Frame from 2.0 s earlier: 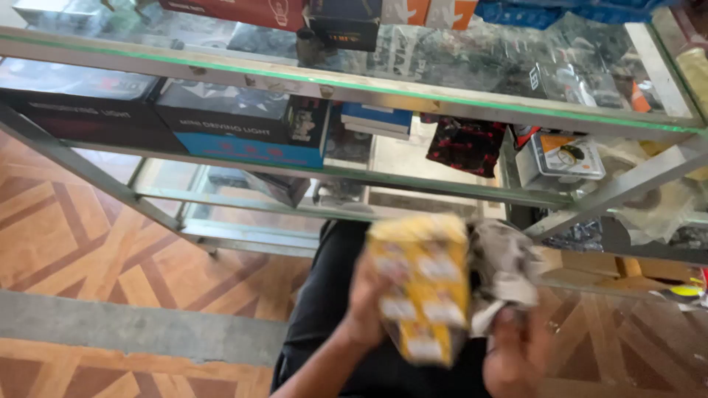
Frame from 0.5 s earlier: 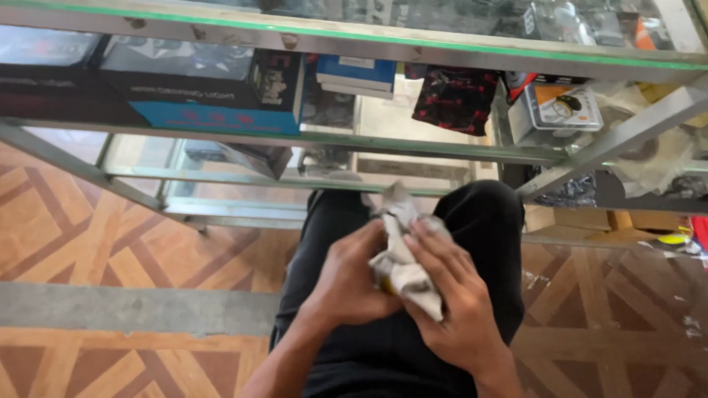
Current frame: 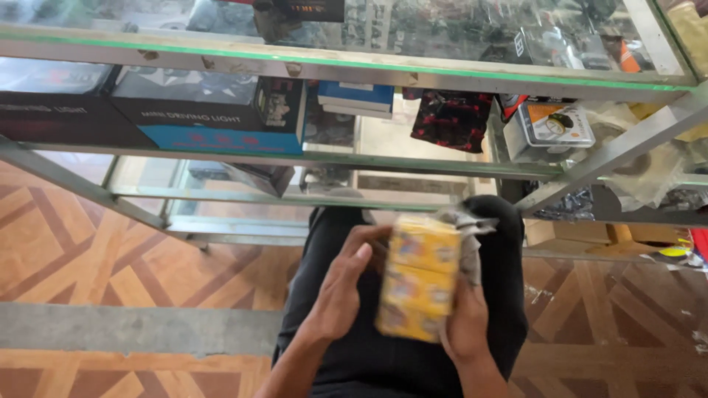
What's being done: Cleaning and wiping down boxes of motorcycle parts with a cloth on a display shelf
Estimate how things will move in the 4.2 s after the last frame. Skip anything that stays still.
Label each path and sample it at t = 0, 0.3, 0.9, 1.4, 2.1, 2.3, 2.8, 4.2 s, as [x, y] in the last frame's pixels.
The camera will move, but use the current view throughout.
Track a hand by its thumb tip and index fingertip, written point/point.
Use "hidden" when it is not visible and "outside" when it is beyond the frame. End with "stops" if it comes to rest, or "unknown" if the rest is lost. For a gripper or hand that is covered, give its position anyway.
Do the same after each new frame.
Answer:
yellow shrink-wrapped pack of small boxes: [419, 279] [413, 291] [390, 289] [390, 239] [403, 243] [443, 282] [440, 299] [420, 292]
light grey cloth: [469, 245] [451, 236] [434, 266] [385, 267] [483, 291] [506, 239] [509, 259] [456, 252]
left hand: [370, 253]/[392, 233] [378, 273]/[405, 259] [362, 271]/[398, 259] [350, 237]/[382, 228] [372, 237]/[385, 212] [436, 282]/[439, 250] [398, 267]/[437, 269] [410, 273]/[423, 251]
right hand: [454, 282]/[448, 264] [445, 284]/[419, 271] [415, 326]/[411, 294] [392, 318]/[388, 286] [489, 309]/[513, 286] [467, 296]/[496, 241] [498, 276]/[519, 249] [452, 287]/[462, 232]

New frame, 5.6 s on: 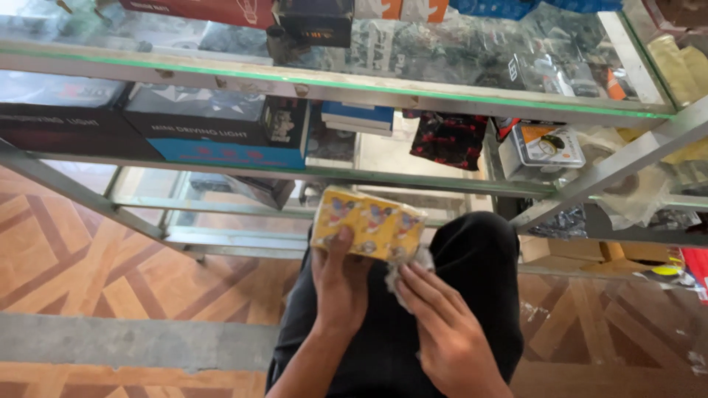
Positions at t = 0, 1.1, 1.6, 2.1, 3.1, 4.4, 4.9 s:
yellow shrink-wrapped pack of small boxes: [368, 226] [367, 237] [421, 260] [429, 291] [415, 259] [482, 165] [538, 150]
light grey cloth: [407, 274] [429, 295] [445, 312] [466, 342] [432, 339] [462, 295] [466, 295]
left hand: [343, 237]/[343, 222] [331, 253]/[359, 235] [406, 309]/[366, 235] [411, 334]/[381, 249] [391, 295]/[366, 226] [446, 178]/[432, 167] [510, 148]/[492, 138]
right hand: [411, 317]/[396, 283] [426, 304]/[438, 271] [471, 283]/[445, 267] [488, 281]/[469, 273] [441, 323]/[439, 275] [470, 271]/[482, 241] [471, 270]/[482, 241]

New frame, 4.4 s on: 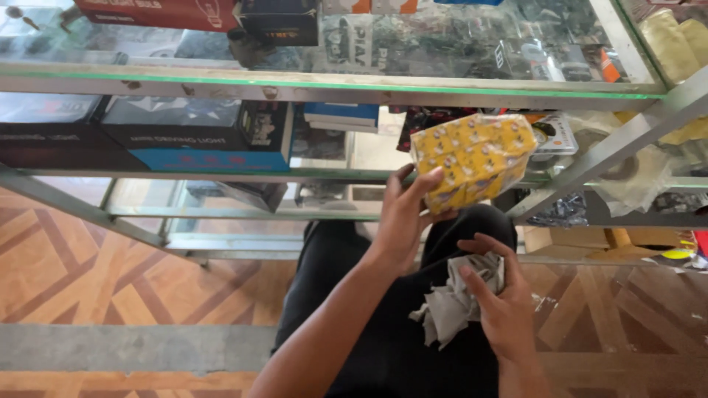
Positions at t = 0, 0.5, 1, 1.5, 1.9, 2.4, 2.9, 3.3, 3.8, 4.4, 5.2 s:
yellow shrink-wrapped pack of small boxes: [473, 160] [526, 143] [556, 136] [557, 135] [550, 133] stops
light grey cloth: [457, 296] [462, 296] [459, 298] [453, 299] [446, 303] [436, 307] [426, 279] [425, 319] [358, 332] [471, 285] [371, 293]
blue and white SKYGO box: [341, 117] [341, 117] [341, 117] [341, 117] [341, 117] [360, 124] [362, 148] [399, 296] [377, 281] [388, 300] [376, 313]
left hand: [432, 178]/[422, 165] [497, 144]/[481, 132] [548, 126]/[506, 119] [543, 128]/[506, 122] [376, 109]/[327, 121] [387, 128]/[328, 114] [390, 176]/[326, 144] [374, 320]/[394, 315] [337, 281]/[381, 254] [347, 284]/[386, 265] [362, 298]/[397, 277]
right hand: [465, 272]/[476, 239] [466, 270]/[477, 239] [463, 272]/[470, 241] [457, 273]/[462, 246] [450, 275]/[450, 248] [437, 279]/[437, 254] [441, 297]/[438, 255] [416, 310]/[434, 295] [341, 357]/[360, 290] [461, 283]/[512, 276] [370, 296]/[364, 246]

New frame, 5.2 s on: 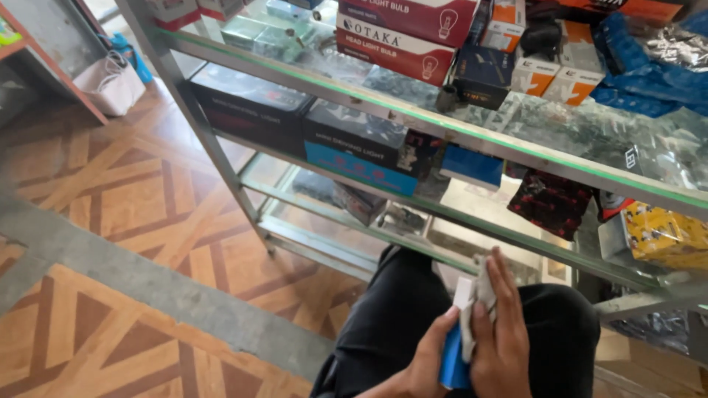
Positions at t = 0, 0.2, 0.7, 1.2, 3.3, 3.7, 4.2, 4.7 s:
light grey cloth: [479, 304] [449, 331] [477, 321] [493, 319] hidden [469, 301] [480, 290] [471, 276]
blue and white SKYGO box: [456, 334] [448, 291] [451, 305] [469, 344] [443, 324] [372, 297] [295, 307] [319, 311]
left hand: [451, 313]/[483, 310] [425, 280]/[454, 248] [434, 290]/[466, 274] [476, 332]/[494, 305] [474, 354]/[470, 292] [419, 339]/[415, 271] [362, 353]/[377, 272] [374, 336]/[384, 333]
right hand: [476, 307]/[485, 263] [438, 348]/[446, 299] [477, 313]/[478, 266] [475, 313]/[502, 271] unknown

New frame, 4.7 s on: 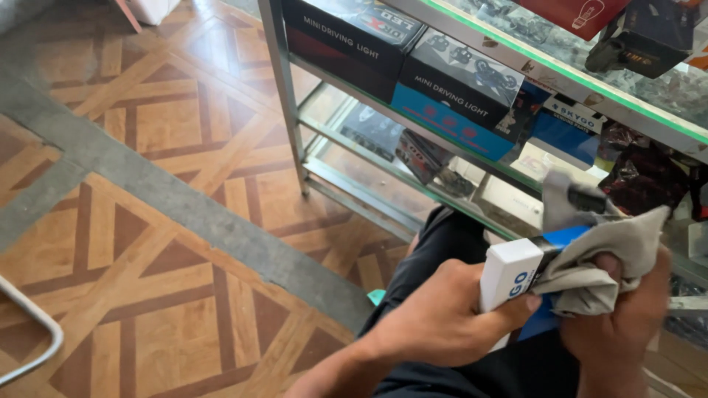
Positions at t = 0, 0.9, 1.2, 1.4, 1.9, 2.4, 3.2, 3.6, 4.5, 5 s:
light grey cloth: [597, 256] [578, 301] [514, 308] [520, 318] [570, 281] [601, 275] [614, 319] [537, 309] [505, 321] [552, 303]
blue and white SKYGO box: [529, 276] [516, 307] [522, 257] [520, 266] [522, 312] [545, 305] [550, 283] [502, 304] [506, 283] [502, 295]
left hand: [523, 307]/[522, 304] [468, 284]/[523, 302] [492, 281]/[530, 284] [507, 285]/[529, 252] [518, 326]/[540, 288] [533, 310]/[539, 298] [542, 277]/[510, 225] [493, 276]/[536, 282] [476, 282]/[524, 280] [490, 269]/[536, 270]
right hand: [603, 258]/[615, 238] [584, 297]/[587, 288] [563, 282]/[554, 256] [555, 259]/[528, 237] [582, 288]/[584, 264] [593, 297]/[587, 281] [593, 329]/[600, 304] [534, 334]/[543, 304] [527, 335]/[564, 263] [539, 307]/[580, 288]

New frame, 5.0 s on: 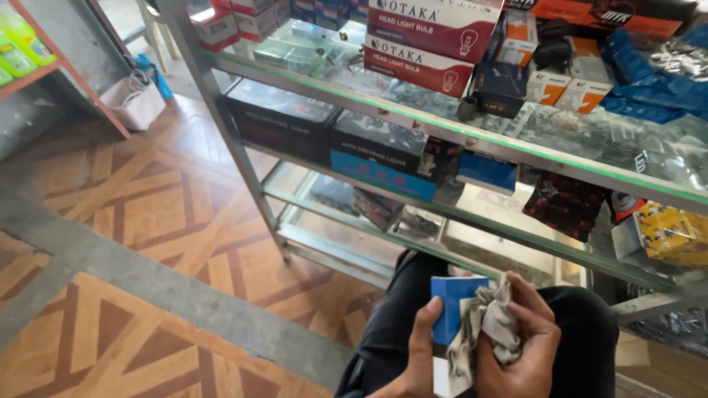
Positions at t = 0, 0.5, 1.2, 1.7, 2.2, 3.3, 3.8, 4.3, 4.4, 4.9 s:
light grey cloth: [487, 326] [484, 335] [474, 312] [449, 339] [492, 283] [471, 312] [454, 319] [461, 326] [483, 318] [523, 335]
blue and white SKYGO box: [451, 326] [453, 321] [451, 337] [445, 301] [469, 333] [453, 312] [454, 305] [437, 308] [444, 299] [519, 267]
left hand: [435, 302]/[481, 297] [437, 305]/[463, 287] [441, 310]/[464, 319] [426, 282]/[459, 244] [457, 328]/[476, 303] [448, 310]/[466, 277] [434, 299]/[462, 260] [403, 278]/[459, 252] [401, 277]/[471, 259] [500, 262]/[498, 265]
right hand: [479, 333]/[504, 309] [483, 340]/[487, 315] [466, 341]/[475, 290] [444, 363]/[449, 309] [485, 310]/[483, 266] [468, 345]/[467, 293] [453, 354]/[456, 298] [463, 349]/[457, 302] [493, 335]/[491, 297] [555, 302]/[541, 297]

